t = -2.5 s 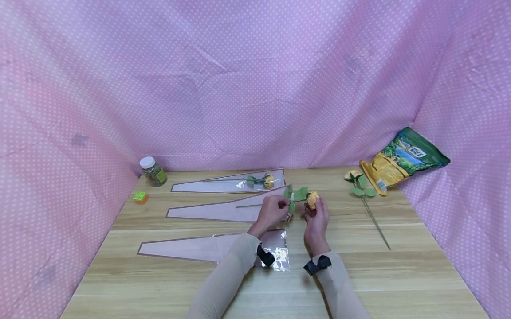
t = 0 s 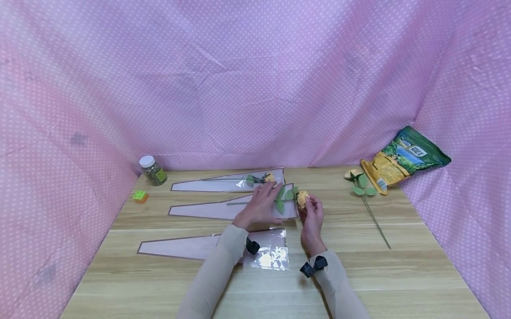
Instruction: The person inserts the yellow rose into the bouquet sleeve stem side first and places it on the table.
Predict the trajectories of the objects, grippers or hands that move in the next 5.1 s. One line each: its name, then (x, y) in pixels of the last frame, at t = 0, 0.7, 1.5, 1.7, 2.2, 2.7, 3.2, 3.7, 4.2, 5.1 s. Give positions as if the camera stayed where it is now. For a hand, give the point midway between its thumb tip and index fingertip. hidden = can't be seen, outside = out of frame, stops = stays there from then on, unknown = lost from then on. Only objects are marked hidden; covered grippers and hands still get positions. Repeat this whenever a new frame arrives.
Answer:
right hand: (308, 198) (309, 197) (301, 198) (301, 198) (304, 196) (306, 192) (306, 196) (303, 200) (301, 197) (292, 204)

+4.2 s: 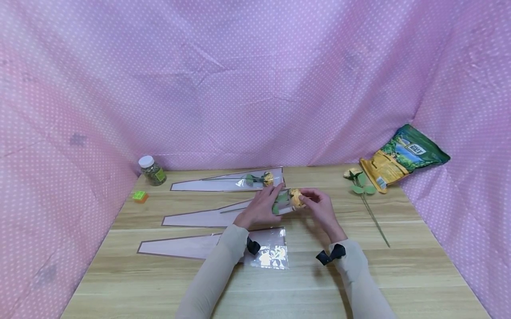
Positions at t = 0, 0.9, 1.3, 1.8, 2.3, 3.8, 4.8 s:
yellow rose: (281, 201) (278, 202) (278, 202) (276, 204) (273, 206) (260, 202) (254, 201)
clear bouquet sleeve: (232, 214) (229, 215) (229, 215) (227, 216) (227, 214) (222, 210) (226, 208)
left hand: (282, 201) (281, 201) (281, 201) (279, 201) (278, 201) (261, 205) (254, 210)
right hand: (299, 196) (291, 203) (292, 199) (288, 201) (283, 199) (287, 209) (296, 218)

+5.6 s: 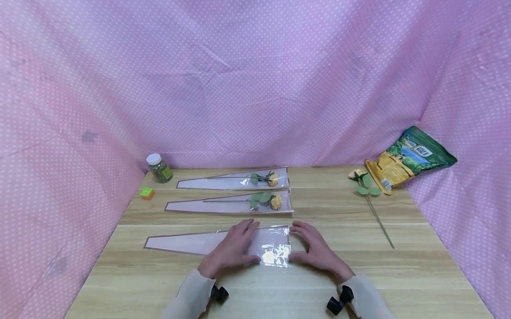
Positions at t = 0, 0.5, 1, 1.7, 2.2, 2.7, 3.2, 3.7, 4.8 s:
clear bouquet sleeve: (214, 243) (217, 243) (222, 243) (224, 239) (233, 239) (230, 236) stops
left hand: (258, 243) (256, 254) unknown
right hand: (288, 246) (285, 251) (286, 244) (296, 221) (299, 216) (294, 213) (289, 216) (288, 218) (279, 222)

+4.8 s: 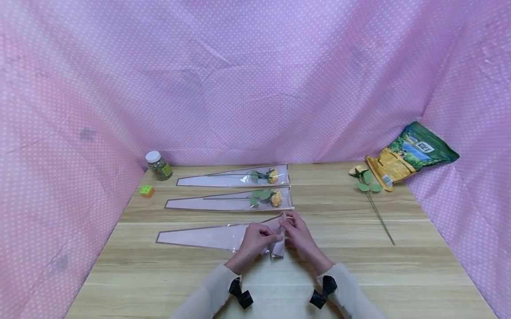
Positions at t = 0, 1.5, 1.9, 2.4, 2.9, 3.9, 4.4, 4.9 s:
right hand: (279, 219) (292, 225) (292, 226) (291, 227) (293, 226) (377, 198) (373, 203) (372, 203)

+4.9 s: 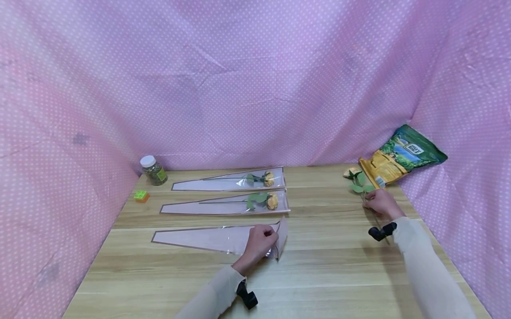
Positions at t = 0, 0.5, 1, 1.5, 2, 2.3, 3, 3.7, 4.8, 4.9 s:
yellow rose: (363, 193) (364, 193) (364, 193) (368, 188) (377, 184) (385, 180) (390, 194) (378, 201) (342, 199) (341, 199)
right hand: (366, 204) (365, 206) (366, 206) (367, 200) (374, 193) (379, 191) (380, 203) (361, 210) (325, 207) (324, 208)

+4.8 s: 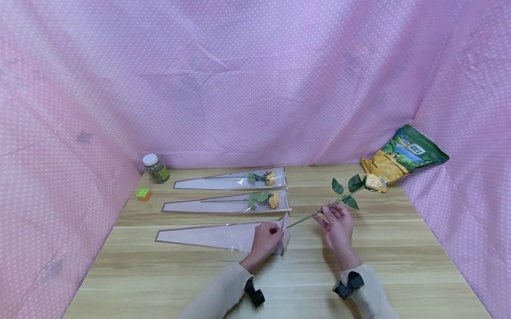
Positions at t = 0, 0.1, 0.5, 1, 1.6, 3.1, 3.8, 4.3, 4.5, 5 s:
clear bouquet sleeve: (226, 237) (226, 237) (229, 236) (229, 236) (229, 239) (229, 237) (229, 237) (228, 242) (227, 247) (228, 247)
yellow rose: (343, 198) (342, 198) (339, 201) (336, 209) (333, 216) (327, 217) (326, 217) (320, 217) (317, 218) (311, 219)
left hand: (282, 236) (282, 236) (285, 235) (285, 235) (287, 235) (288, 233) (288, 233) stops
right hand: (326, 206) (325, 207) (321, 211) (317, 217) (312, 222) (325, 217) (330, 218) (323, 220) (319, 220) (312, 221)

